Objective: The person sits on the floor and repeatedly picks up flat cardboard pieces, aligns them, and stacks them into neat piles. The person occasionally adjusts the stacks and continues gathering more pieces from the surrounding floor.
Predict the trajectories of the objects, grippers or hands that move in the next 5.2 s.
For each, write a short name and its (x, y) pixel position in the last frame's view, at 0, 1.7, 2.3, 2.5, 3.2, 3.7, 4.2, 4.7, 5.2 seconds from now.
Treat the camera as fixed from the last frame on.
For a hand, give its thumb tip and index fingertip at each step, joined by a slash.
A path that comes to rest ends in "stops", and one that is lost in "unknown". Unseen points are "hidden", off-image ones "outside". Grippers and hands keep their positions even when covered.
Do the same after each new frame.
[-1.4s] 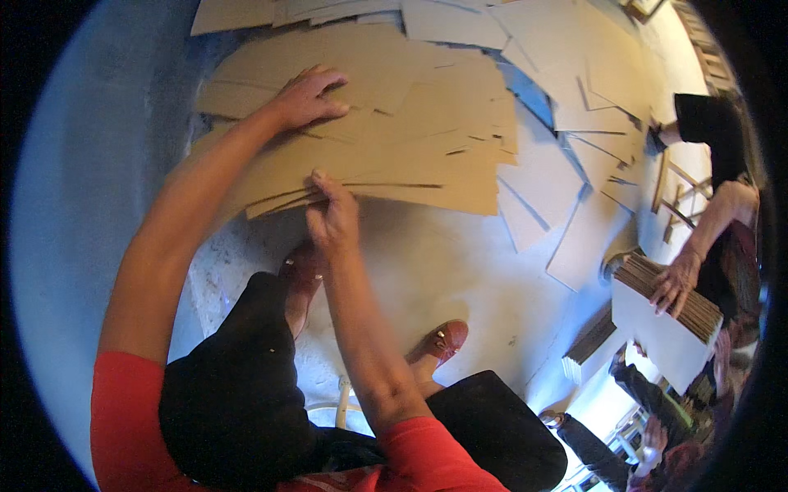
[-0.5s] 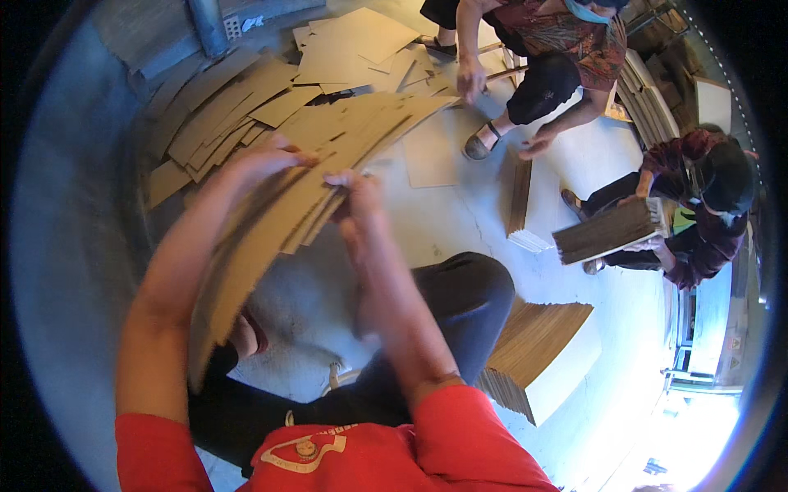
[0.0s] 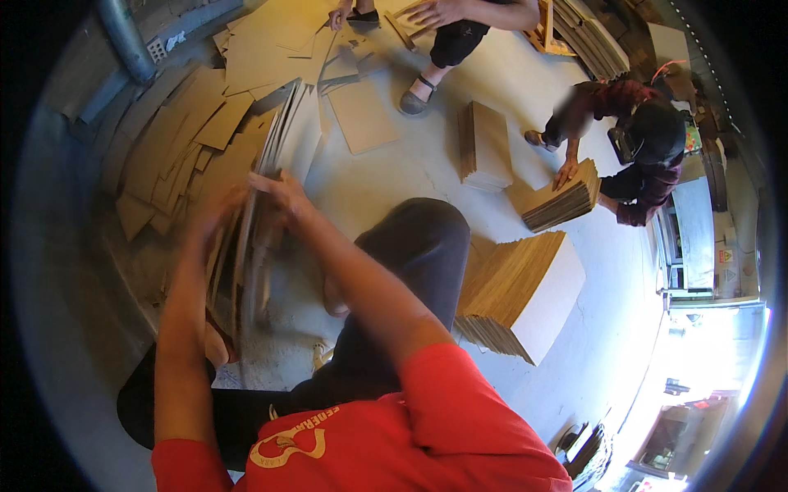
thick bundle of cardboard sheets: (265, 203) (273, 209) (265, 215) (258, 218) (269, 212) (280, 205) (279, 196) (296, 207) (306, 253)
left hand: (244, 191)/(243, 181) (268, 230)/(264, 199) (216, 233)/(217, 212) (225, 234)/(226, 210) (262, 234)/(257, 219) (281, 243)/(268, 224) (291, 261)/(272, 242) (297, 274)/(284, 259) (253, 282)/(250, 284)
right hand: (254, 175)/(261, 176) (276, 191)/(286, 191) (283, 222)/(287, 214) (261, 229)/(267, 214) (269, 217)/(286, 200) (281, 211)/(284, 210) (271, 230)/(281, 219) (291, 246)/(321, 216) (304, 230)/(329, 213)

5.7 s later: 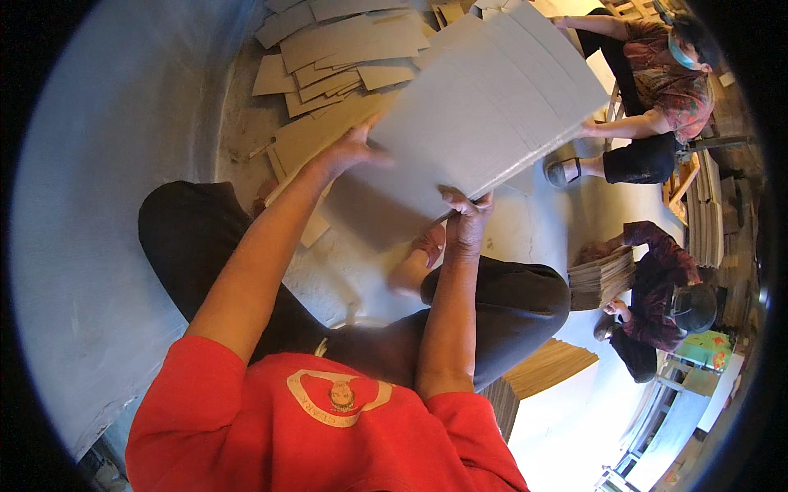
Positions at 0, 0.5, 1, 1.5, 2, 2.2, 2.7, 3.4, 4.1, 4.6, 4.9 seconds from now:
thick bundle of cardboard sheets: (474, 117) (463, 120) (439, 158) (417, 161) (404, 177) (412, 183) (387, 210) (401, 219) (477, 189) (435, 199) (415, 191)
left hand: (389, 162)/(387, 120) (394, 183)/(395, 138) (390, 192)/(391, 150) (384, 197)/(387, 156) (384, 197)/(382, 164) (400, 198)/(398, 169) (391, 208)/(400, 196) (394, 224)/(395, 205) (451, 210)/(440, 172) (405, 220)/(408, 189) (386, 210)/(389, 187)
right hand: (454, 196)/(472, 169) (460, 194)/(465, 172) (457, 210)/(471, 175) (438, 194)/(470, 129) (412, 213)/(423, 152) (442, 212)/(445, 150) (554, 240)/(574, 210) (556, 266)/(570, 232) (522, 207)/(523, 171) (478, 250)/(478, 189) (471, 214)/(472, 185)

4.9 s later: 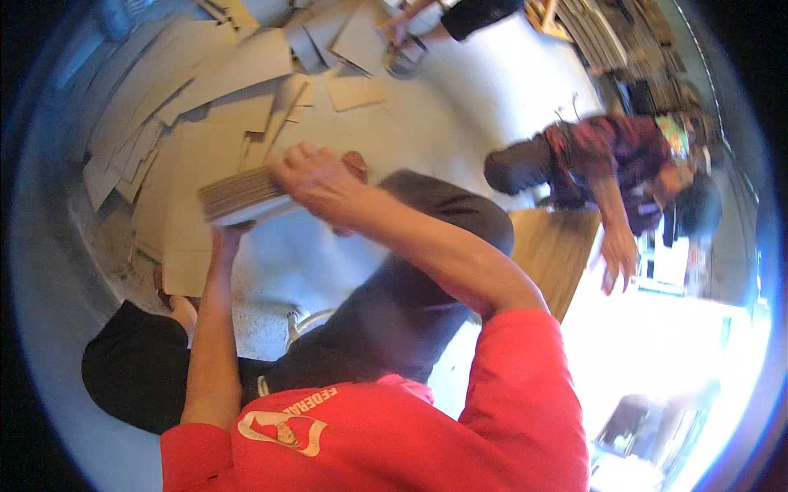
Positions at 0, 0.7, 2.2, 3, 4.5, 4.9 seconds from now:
thick bundle of cardboard sheets: (252, 197) outside (679, 335) (418, 468) (400, 172) (381, 164)
left hand: (252, 222)/(241, 201) (200, 145)/(192, 78) (119, 237)/(121, 194) (111, 247)/(115, 209) (167, 241)/(152, 222) (187, 231)/(162, 224)
right hand: (299, 190)/(281, 166) (401, 196)/(491, 60) (644, 374)/(644, 349) (483, 321)/(421, 234) (404, 204)/(408, 199) (334, 166)/(335, 160)

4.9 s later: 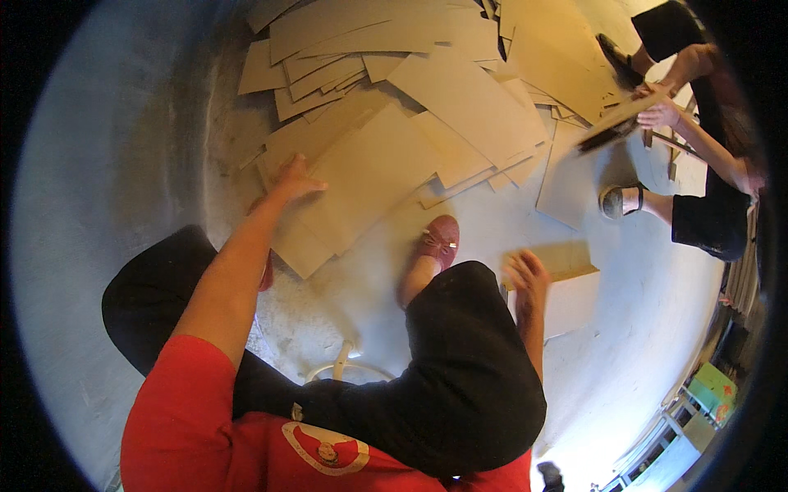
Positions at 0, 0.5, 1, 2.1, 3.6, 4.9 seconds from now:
thin bundle of cardboard sheets: (351, 191) (368, 212) (394, 219) (372, 205) (377, 206) (422, 197)
left hand: (323, 190)/(301, 157) (353, 212)/(353, 189) (379, 226)/(386, 197) (340, 195)/(338, 185) (332, 240)/(342, 210) (353, 226)/(355, 197)
right hand: (515, 264)/(518, 255) (410, 223)/(409, 216) (418, 238)/(418, 225) (413, 213)/(414, 206) (501, 169)/(503, 167) (471, 221)/(464, 189)

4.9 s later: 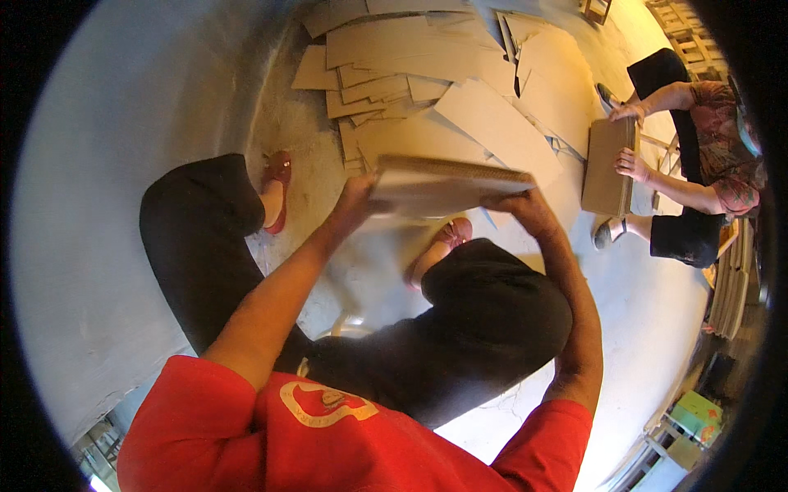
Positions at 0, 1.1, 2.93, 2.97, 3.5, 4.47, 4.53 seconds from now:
thin bundle of cardboard sheets: (449, 184) (516, 245) (471, 168) (483, 172) (529, 302) (572, 261) (568, 262)
left hand: (393, 202)/(396, 180) (478, 234)/(488, 203) (417, 181)/(420, 159) (437, 178)/(440, 155) (434, 175)/(463, 141) (492, 195)/(501, 168) (503, 201)/(513, 175)
right hand: (489, 200)/(484, 177) (524, 269)/(578, 231) (517, 225)/(560, 193) (524, 218)/(570, 179) (539, 302)/(558, 291) (578, 357)/(591, 353) (568, 355)/(580, 351)

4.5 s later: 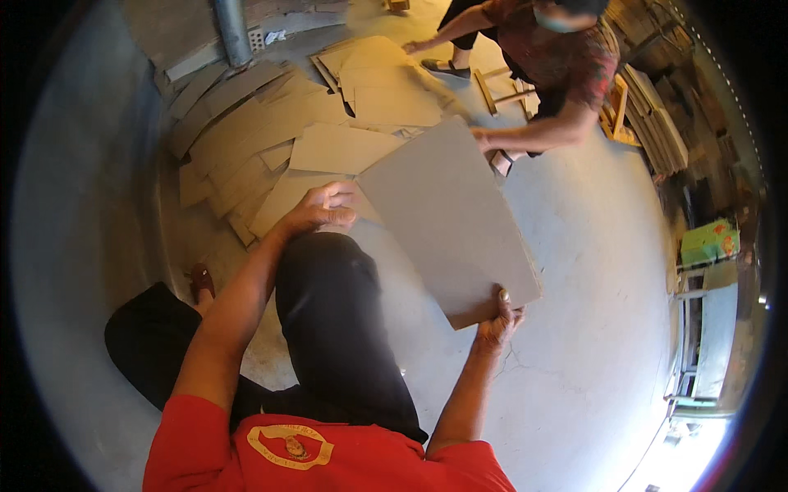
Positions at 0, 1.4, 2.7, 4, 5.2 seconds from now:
thin bundle of cardboard sheets: (451, 221) (492, 269) (488, 264) stops
rectangular cardboard sheet: (345, 149) (345, 149) (345, 149) (333, 167) (378, 184)
flat cardboard sheet: hidden hidden (284, 221) (284, 221) (337, 235)
left hand: (348, 212)/(354, 188) (237, 297)/(244, 272) (253, 301)/(259, 279) (321, 209)/(320, 211) (329, 221)/(324, 205)
right hand: (500, 290)/(512, 281) (490, 302)/(486, 299) (477, 321)/(463, 325) (377, 233)/(376, 226) (380, 221)/(382, 220)

